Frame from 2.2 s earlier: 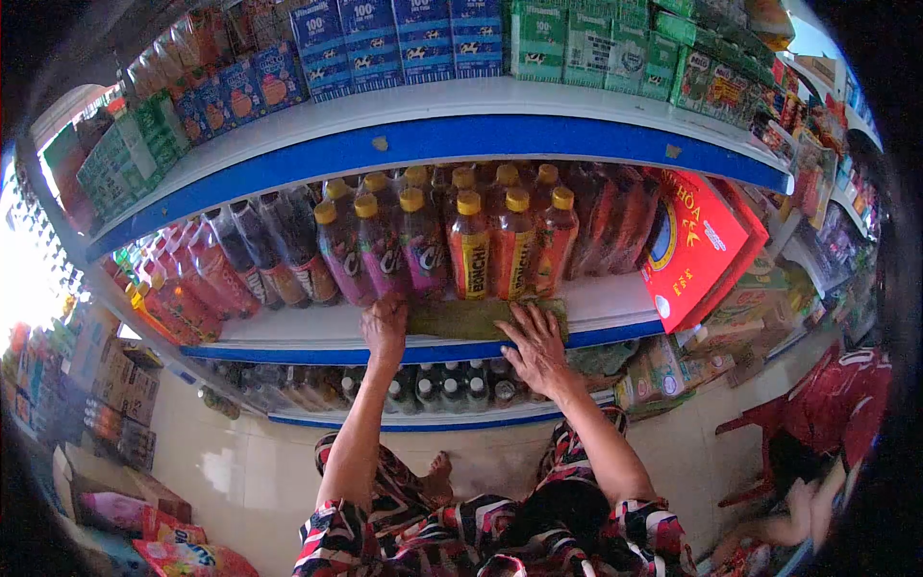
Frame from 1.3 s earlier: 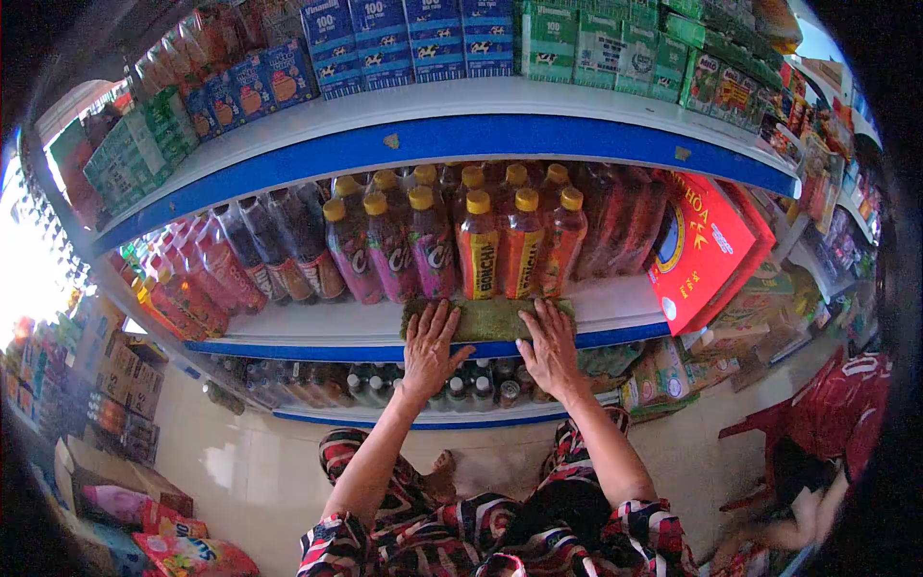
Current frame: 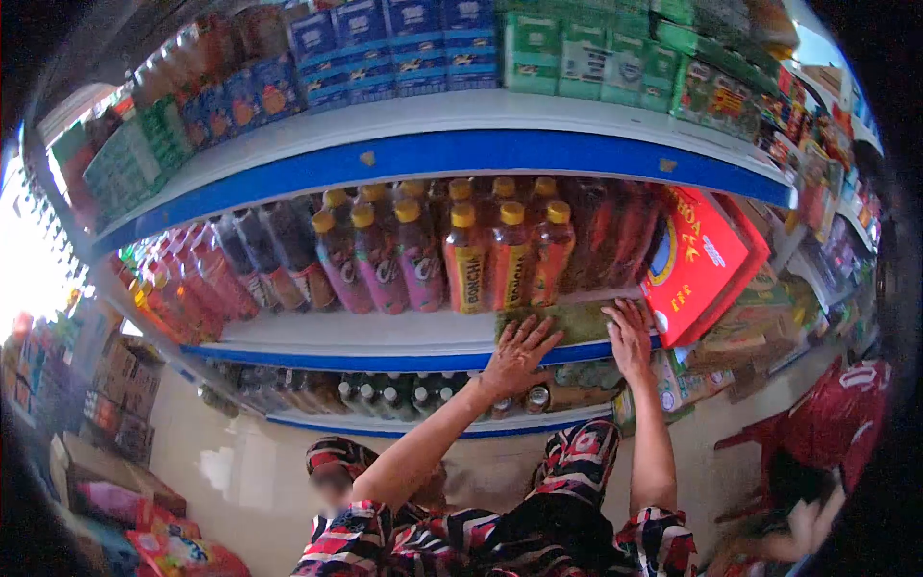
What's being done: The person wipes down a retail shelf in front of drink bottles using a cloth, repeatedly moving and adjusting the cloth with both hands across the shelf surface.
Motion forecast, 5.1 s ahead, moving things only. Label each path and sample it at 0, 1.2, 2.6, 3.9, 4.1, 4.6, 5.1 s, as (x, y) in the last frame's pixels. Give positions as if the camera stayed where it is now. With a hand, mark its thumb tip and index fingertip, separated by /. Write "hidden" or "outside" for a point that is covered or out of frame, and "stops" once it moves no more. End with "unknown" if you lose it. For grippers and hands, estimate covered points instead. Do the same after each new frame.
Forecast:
olive green cloth: (573, 320) (536, 330) (495, 333) (462, 325) (445, 328) (437, 330) (421, 327)
left hand: (549, 376)/(560, 330) (509, 364)/(515, 326) (462, 369)/(464, 329) (456, 359)/(447, 324) (423, 355)/(414, 323) (412, 356)/(405, 325) (427, 367)/(412, 329)
right hand: (610, 325)/(608, 309) (578, 336)/(578, 312) (543, 348)/(542, 321) (478, 359)/(480, 329) (488, 361)/(486, 332) (484, 359)/(482, 330) (426, 363)/(434, 329)

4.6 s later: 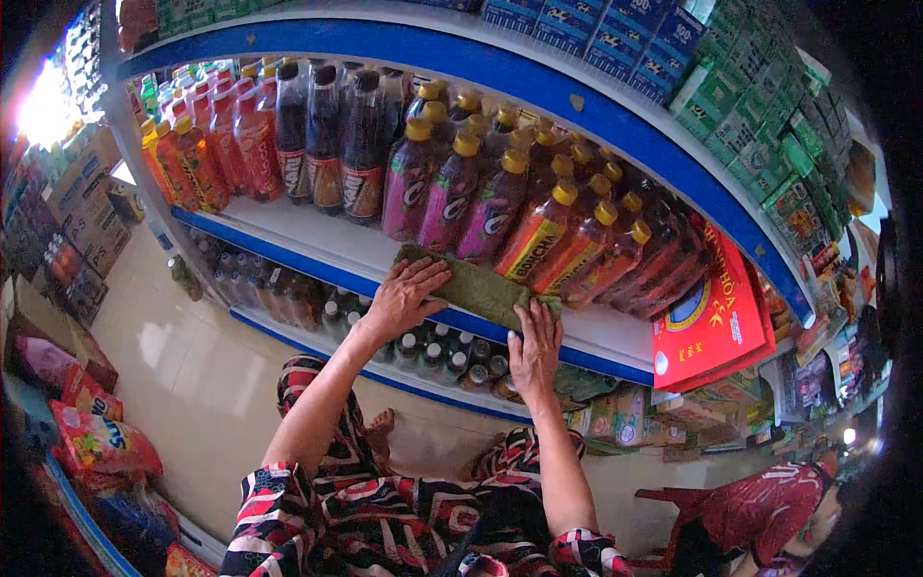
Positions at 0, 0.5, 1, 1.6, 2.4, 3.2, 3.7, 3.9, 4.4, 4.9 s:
olive green cloth: (477, 288) (463, 280) (465, 280) (464, 278) (457, 279) (340, 239) (283, 223) (287, 222) (307, 234) (370, 248)
left hand: (442, 305)/(446, 270) (452, 322)/(453, 278) (449, 322)/(453, 275) (449, 323)/(454, 277) (439, 309)/(442, 272) (303, 240)/(309, 227) (253, 225)/(247, 212) (254, 225)/(249, 209) (266, 239)/(264, 218) (330, 254)/(327, 230)
right hand: (511, 335)/(520, 306) (456, 318)/(477, 287) (455, 324)/(478, 288) (455, 324)/(478, 287) (454, 327)/(473, 292) (373, 308)/(369, 267) (309, 278)/(309, 244) (309, 277)/(311, 242) (328, 297)/(335, 256) (401, 308)/(410, 270)

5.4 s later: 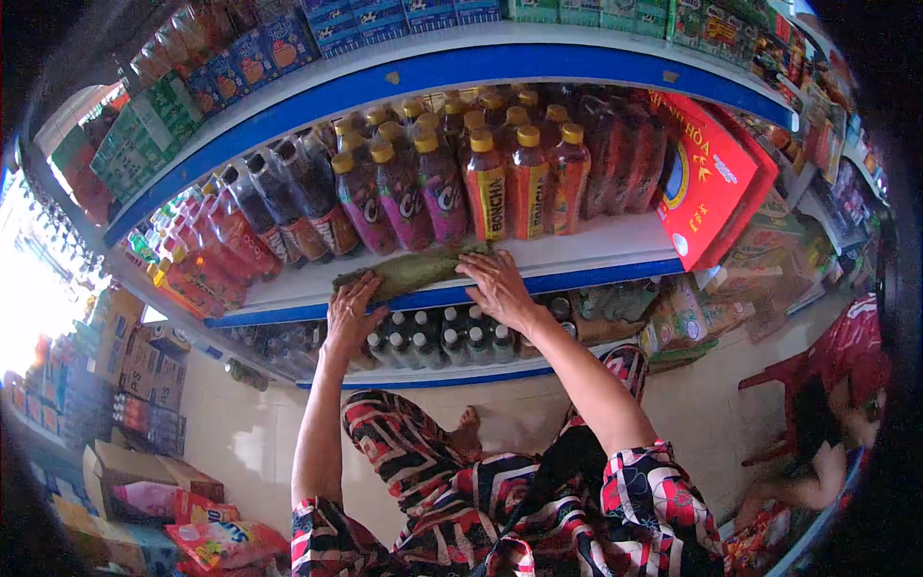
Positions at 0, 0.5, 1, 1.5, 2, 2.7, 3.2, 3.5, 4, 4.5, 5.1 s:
olive green cloth: (414, 271) (467, 280) (524, 270) (511, 259) (516, 257) (534, 254) (601, 243) (602, 236) (575, 246) (475, 267) (460, 286)
left hand: (384, 312)/(377, 278) (395, 308)/(408, 289) (440, 255)/(435, 247) (448, 259)/(444, 239) (475, 284)/(470, 254) (518, 302)/(511, 257) (581, 300)/(584, 251) (592, 292)/(595, 247) (567, 298)/(566, 260) (446, 305)/(445, 270) (408, 307)/(410, 289)
right hand: (469, 292)/(460, 266) (528, 286)/(511, 281) (592, 245)/(588, 232) (557, 267)/(560, 247) (545, 274)/(555, 249) (556, 276)/(560, 246) (638, 249)/(637, 230) (634, 237)/(635, 217) (597, 258)/(603, 240) (522, 306)/(517, 265) (539, 293)/(514, 277)

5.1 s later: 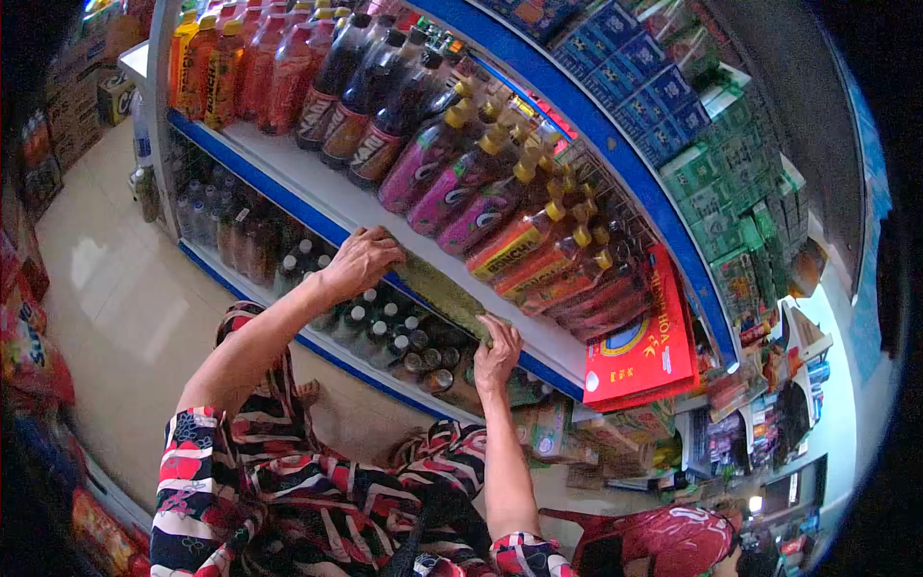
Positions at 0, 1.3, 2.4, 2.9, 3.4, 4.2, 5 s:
olive green cloth: (438, 291) (463, 287) (473, 285) (478, 288) (479, 290) (485, 296) (492, 300)
left hand: (384, 272)/(400, 260) (404, 252)/(405, 235) (403, 223)/(402, 201) (443, 293)/(455, 264) (461, 323)/(470, 282) (442, 314)/(467, 279) (457, 335)/(480, 295)
right hand: (487, 343)/(481, 318) (509, 339)/(519, 317) (461, 315)/(482, 292) (475, 317)/(495, 298) (466, 316)/(488, 300) (488, 336)/(504, 315) (488, 336)/(504, 316)

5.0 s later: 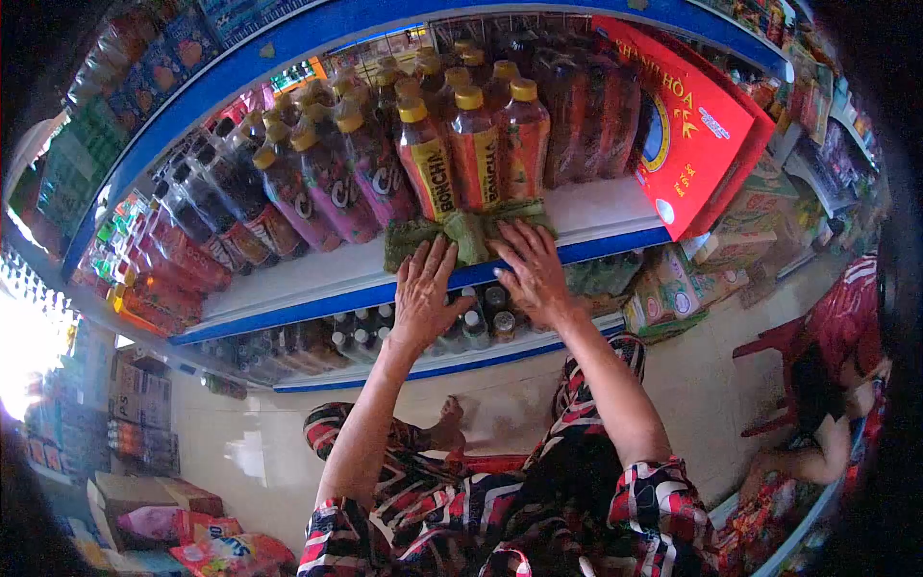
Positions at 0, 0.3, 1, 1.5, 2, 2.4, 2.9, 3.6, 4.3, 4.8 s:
olive green cloth: (467, 237) (497, 231) (579, 210) (554, 213) (560, 216) (580, 214) (578, 216) (577, 225) (595, 273) (556, 254)
left hand: (468, 297)/(451, 245) (477, 298)/(468, 242) (551, 277)/(549, 219) (556, 284)/(557, 232) (546, 281)/(555, 230) (535, 265)/(544, 221) (533, 256)/(543, 226) (521, 262)/(544, 241) (525, 315)/(549, 297) (466, 238)/(467, 222)
right hand: (497, 271)/(495, 239) (541, 262)/(534, 232) (625, 221)/(625, 198) (559, 239)/(572, 211) (573, 252)/(588, 208) (622, 236)/(634, 202) (630, 227)/(628, 214) (635, 239)/(630, 222) (643, 280)/(638, 269) (621, 224)/(621, 210)

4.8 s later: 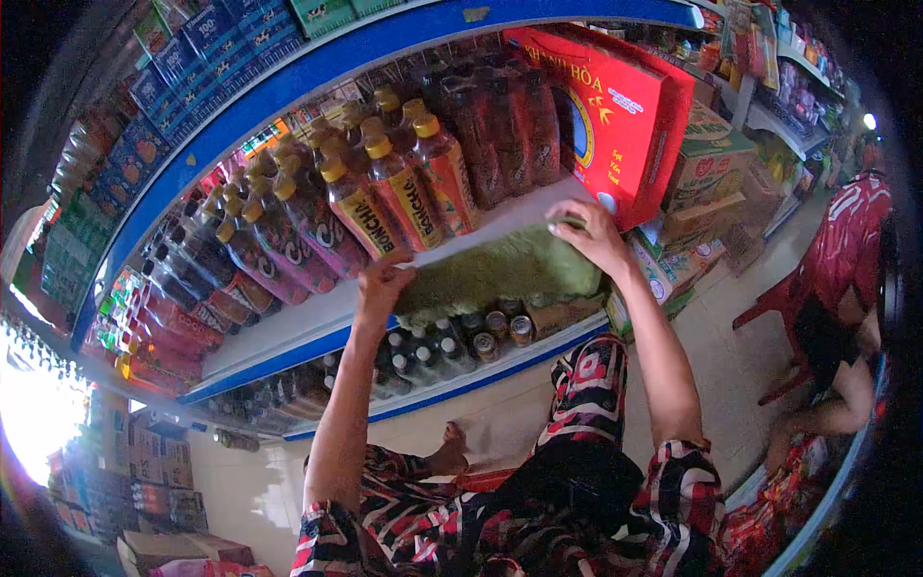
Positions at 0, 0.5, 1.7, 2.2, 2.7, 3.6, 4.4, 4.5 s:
olive green cloth: (495, 271) (462, 258) (447, 262) (439, 261) (426, 270) stops
left hand: (410, 273)/(410, 258) (408, 279)/(402, 258) (432, 309)/(422, 269) (437, 311)/(423, 272) (430, 315)/(415, 277) stops
right hand: (554, 228)/(552, 214) (508, 266)/(500, 235) (491, 274)/(489, 234) (455, 282)/(465, 248) (432, 337)/(418, 330) (463, 513)/(451, 492) (341, 540)/(308, 532) (329, 541)/(303, 555)

